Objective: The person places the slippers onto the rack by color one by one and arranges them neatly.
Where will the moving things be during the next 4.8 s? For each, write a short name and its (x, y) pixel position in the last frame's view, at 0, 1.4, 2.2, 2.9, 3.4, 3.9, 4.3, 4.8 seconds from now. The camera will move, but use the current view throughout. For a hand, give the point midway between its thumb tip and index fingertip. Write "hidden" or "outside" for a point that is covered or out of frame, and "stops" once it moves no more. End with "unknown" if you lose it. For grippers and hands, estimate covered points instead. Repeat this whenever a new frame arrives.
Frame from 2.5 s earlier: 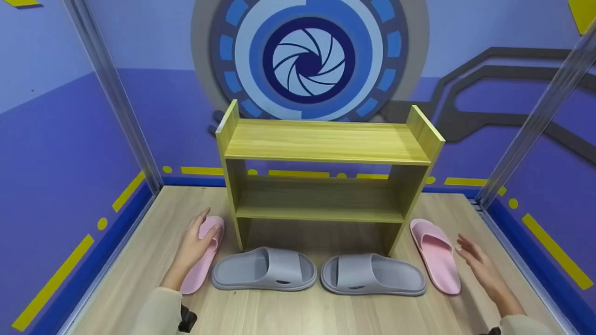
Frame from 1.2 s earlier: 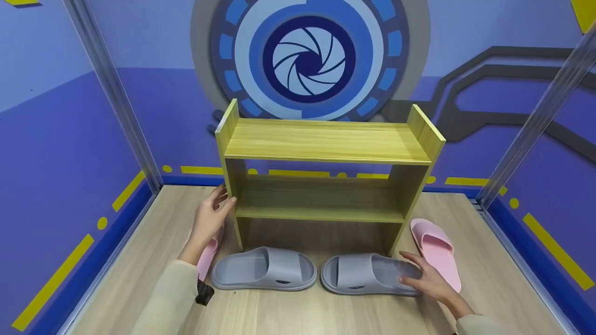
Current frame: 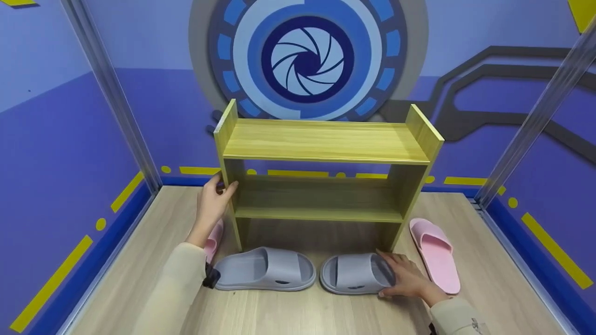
gray slide slipper: (372, 275) (378, 272) (384, 259) (383, 247) (383, 230) (386, 207) (390, 184) (389, 162)
right hand: (381, 274) (389, 272) (396, 258) (399, 247) (398, 231) (402, 211) (406, 189) (403, 164)

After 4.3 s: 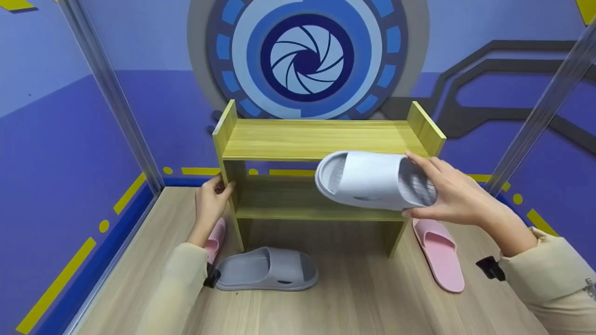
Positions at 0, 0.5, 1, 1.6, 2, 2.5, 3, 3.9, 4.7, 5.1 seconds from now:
gray slide slipper: (391, 183) (390, 160) (386, 153) (384, 152) (376, 146) (372, 140) (372, 139) (358, 133) stops
right hand: (408, 188) (404, 163) (398, 156) (401, 154) (392, 148) (384, 142) (384, 142) (364, 135) (357, 133) (365, 130)

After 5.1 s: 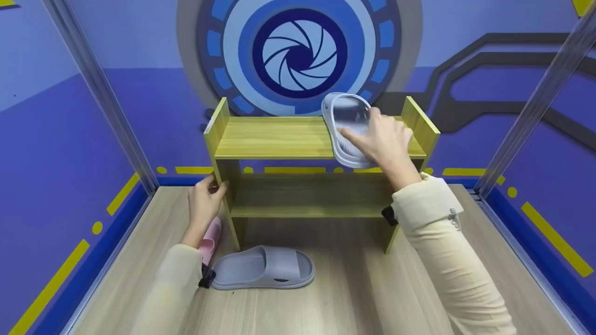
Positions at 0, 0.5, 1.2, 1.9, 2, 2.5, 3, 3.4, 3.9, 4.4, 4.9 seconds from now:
left hand: (230, 184) (230, 184) (230, 184) (230, 183) (230, 183) (230, 183) (229, 187) (236, 213) (244, 249) (248, 262) (261, 271)
right hand: (358, 126) (390, 109) (439, 127) (412, 182) (410, 186) (407, 192) stops

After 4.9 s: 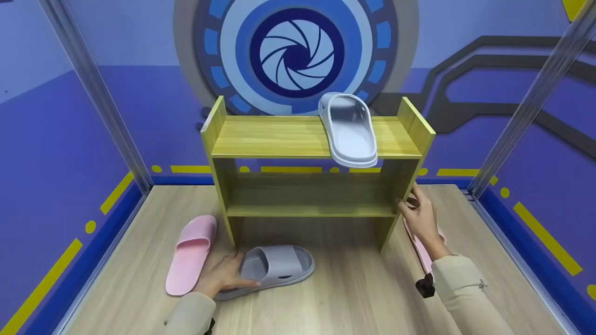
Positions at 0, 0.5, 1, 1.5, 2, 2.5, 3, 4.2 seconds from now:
gray slide slipper: (264, 271) (266, 271) (269, 272) (277, 265) (281, 254) (286, 249) (286, 238) (264, 200)
left hand: (257, 270) (258, 275) (261, 276) (268, 266) (272, 255) (275, 250) (276, 239) (250, 202)

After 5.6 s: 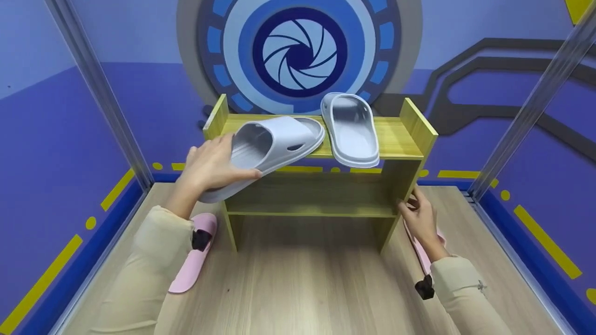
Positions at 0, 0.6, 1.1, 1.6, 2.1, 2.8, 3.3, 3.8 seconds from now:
gray slide slipper: (261, 154) (268, 147) (265, 146) (264, 147) (262, 148) (281, 142) (288, 137) (294, 132)
left hand: (253, 160) (262, 152) (253, 154) (235, 164) (225, 173) (266, 167) (282, 160) (292, 156)

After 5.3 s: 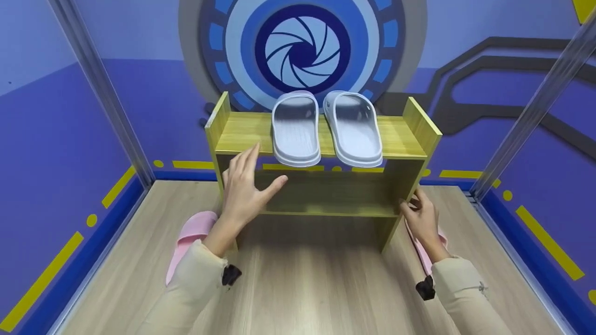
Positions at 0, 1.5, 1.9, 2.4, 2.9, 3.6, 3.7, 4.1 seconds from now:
left hand: (276, 164) (200, 225) (199, 241) (200, 249) (202, 252) (197, 251) stops

